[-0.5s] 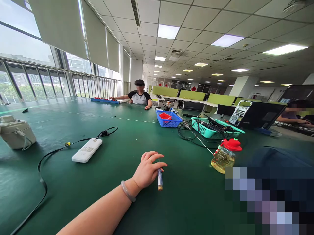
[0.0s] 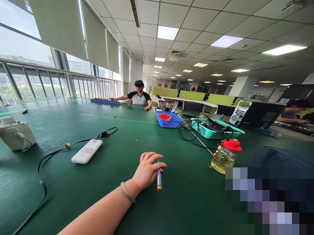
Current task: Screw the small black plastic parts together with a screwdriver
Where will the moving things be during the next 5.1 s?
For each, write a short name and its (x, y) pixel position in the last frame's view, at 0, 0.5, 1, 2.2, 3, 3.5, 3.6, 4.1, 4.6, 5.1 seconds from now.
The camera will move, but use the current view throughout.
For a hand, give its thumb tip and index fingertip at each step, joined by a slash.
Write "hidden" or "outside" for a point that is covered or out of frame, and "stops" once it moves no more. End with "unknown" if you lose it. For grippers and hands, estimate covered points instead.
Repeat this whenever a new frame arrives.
small silver screwdriver: (159, 178) (164, 181) (174, 186) (168, 181) (168, 182) (172, 177) (172, 178) (174, 175) (173, 179) (170, 178)
left hand: (162, 168)/(166, 166) (165, 173)/(168, 172) (166, 174)/(168, 173) (157, 168)/(157, 163) stops

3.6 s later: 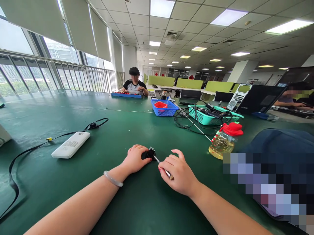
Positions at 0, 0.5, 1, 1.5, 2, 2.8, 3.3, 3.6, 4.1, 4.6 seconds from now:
small silver screwdriver: (164, 168) (167, 165) (166, 169) (162, 168) (167, 157) (170, 155) (170, 161) (166, 164) (167, 159) (175, 147)
left hand: (151, 158)/(150, 153) (151, 159)/(151, 152) (151, 159)/(152, 153) (151, 159)/(151, 153) (152, 161)/(152, 153) (152, 163)/(154, 153) (153, 163)/(155, 153) (154, 165)/(155, 154) (155, 160)/(157, 150) (145, 151)/(148, 149)
right hand: (162, 166)/(160, 170) (165, 162)/(162, 167) (164, 167)/(161, 172) (161, 167)/(159, 171) (165, 158)/(162, 157) (167, 153)/(166, 157) (166, 159)/(165, 164) (162, 163)/(161, 166) (164, 157)/(162, 161) (173, 146)/(171, 146)

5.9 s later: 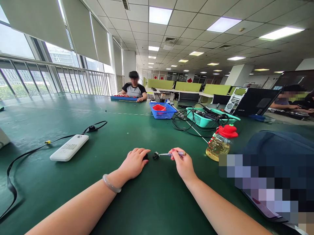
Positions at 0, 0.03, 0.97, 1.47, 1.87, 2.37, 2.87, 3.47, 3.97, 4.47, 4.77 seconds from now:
black plastic housing: (146, 157) (146, 157) (154, 169) (109, 178) (55, 163) (61, 171) (62, 172) (62, 171) stops
small black plastic insert with metal contacts: (156, 156) (155, 157) hidden hidden hidden hidden hidden hidden hidden (55, 166) (61, 159)
left hand: (147, 159)/(151, 151) (147, 160)/(150, 151) (155, 173)/(160, 170) (112, 180)/(119, 174) (69, 158)/(70, 151) (59, 162)/(59, 159) (65, 161)/(59, 163) (69, 162)/(63, 162) (61, 162)/(59, 158) (56, 166)/(55, 156) (52, 166)/(53, 147)
right hand: (172, 149)/(169, 154) (172, 149)/(169, 155) (178, 146)/(176, 150) (178, 145)/(176, 150) unknown

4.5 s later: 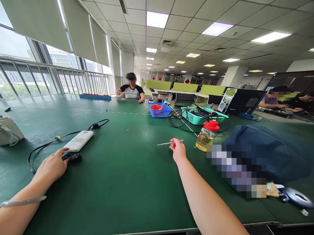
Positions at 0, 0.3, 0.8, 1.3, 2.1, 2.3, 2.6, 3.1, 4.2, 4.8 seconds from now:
small silver screwdriver: (170, 143) (170, 143) (170, 143) (170, 143) (167, 146) (166, 147) (164, 148) (161, 149) (159, 153) (158, 154)
black plastic housing: (75, 159) (75, 159) (78, 156) (76, 157) (119, 157) (145, 153) (150, 154) (148, 153) stops
small black plastic insert with metal contacts: (67, 156) (73, 150) hidden hidden hidden hidden hidden hidden hidden hidden
left hand: (69, 155)/(67, 148) (67, 154)/(67, 140) (73, 158)/(80, 147) (78, 157)/(80, 146) (117, 160)/(123, 155) (144, 154)/(151, 144) (148, 158)/(155, 144) (149, 157)/(152, 151) (147, 154)/(149, 150) (147, 154)/(149, 149)
right hand: (173, 138)/(172, 141) (173, 138)/(172, 141) (173, 138)/(172, 141) (172, 137)/(171, 141) (168, 137)/(167, 143) (166, 138)/(167, 146) (162, 140)/(162, 150) (159, 144)/(157, 152) (155, 150)/(155, 156) (155, 151)/(154, 156)

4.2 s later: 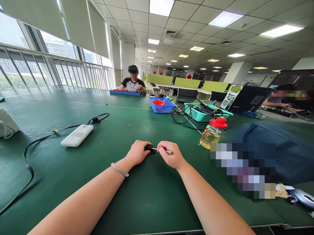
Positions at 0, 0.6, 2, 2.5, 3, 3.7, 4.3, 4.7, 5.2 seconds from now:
small silver screwdriver: (163, 150) (162, 151) (154, 161) (160, 155) (160, 155) (165, 147) (163, 148) (167, 141) (165, 142)
small black plastic insert with metal contacts: hidden hidden hidden hidden hidden (154, 149) (154, 149) (163, 142) (163, 142)
left hand: (150, 151)/(152, 146) (150, 151)/(152, 146) (147, 151)/(151, 146) (149, 151)/(150, 145) (149, 151)/(150, 145) (149, 151)/(149, 144) (149, 151)/(149, 144) (148, 151)/(150, 140) (149, 152)/(152, 145)
right hand: (160, 147)/(159, 153) (159, 148)/(158, 153) (146, 166)/(152, 164) (151, 155)/(157, 160) (152, 155)/(158, 162) (160, 140)/(161, 152) (158, 141)/(159, 153) (162, 137)/(161, 142) (164, 135)/(162, 142)

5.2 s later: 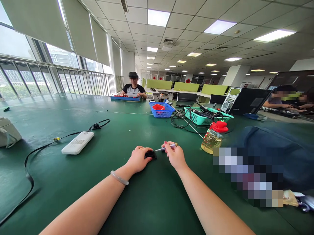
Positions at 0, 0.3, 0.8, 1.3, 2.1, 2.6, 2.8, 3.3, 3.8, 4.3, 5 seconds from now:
small silver screwdriver: (166, 148) (167, 148) (166, 150) (160, 155) (165, 150) (163, 151) (166, 148) (174, 145) (169, 147) (167, 148) (170, 146)
black plastic housing: (150, 155) (150, 155) (151, 155) (150, 155) (151, 155) (151, 153) (150, 151) (151, 155) (150, 155) (151, 157) (155, 159)
small black plastic insert with metal contacts: (162, 149) (162, 149) (162, 149) (162, 149) (162, 149) (162, 149) (162, 149) (162, 149) (162, 153) (157, 156) hidden
left hand: (150, 158)/(153, 151) (148, 157)/(153, 150) (150, 159)/(153, 150) (152, 160)/(154, 151) (151, 159)/(154, 151) (151, 156)/(154, 148) (149, 151)/(153, 144) (139, 154)/(143, 151) (154, 158)/(155, 151) (154, 160)/(156, 149) (157, 161)/(159, 158)
right hand: (165, 141)/(163, 147) (166, 142)/(166, 147) (164, 144)/(165, 151) (156, 153)/(157, 159) (162, 147)/(161, 153) (159, 148)/(159, 154) (163, 145)/(162, 150) (174, 139)/(173, 146) (168, 142)/(167, 149) (165, 143)/(165, 151) (169, 141)/(167, 148)

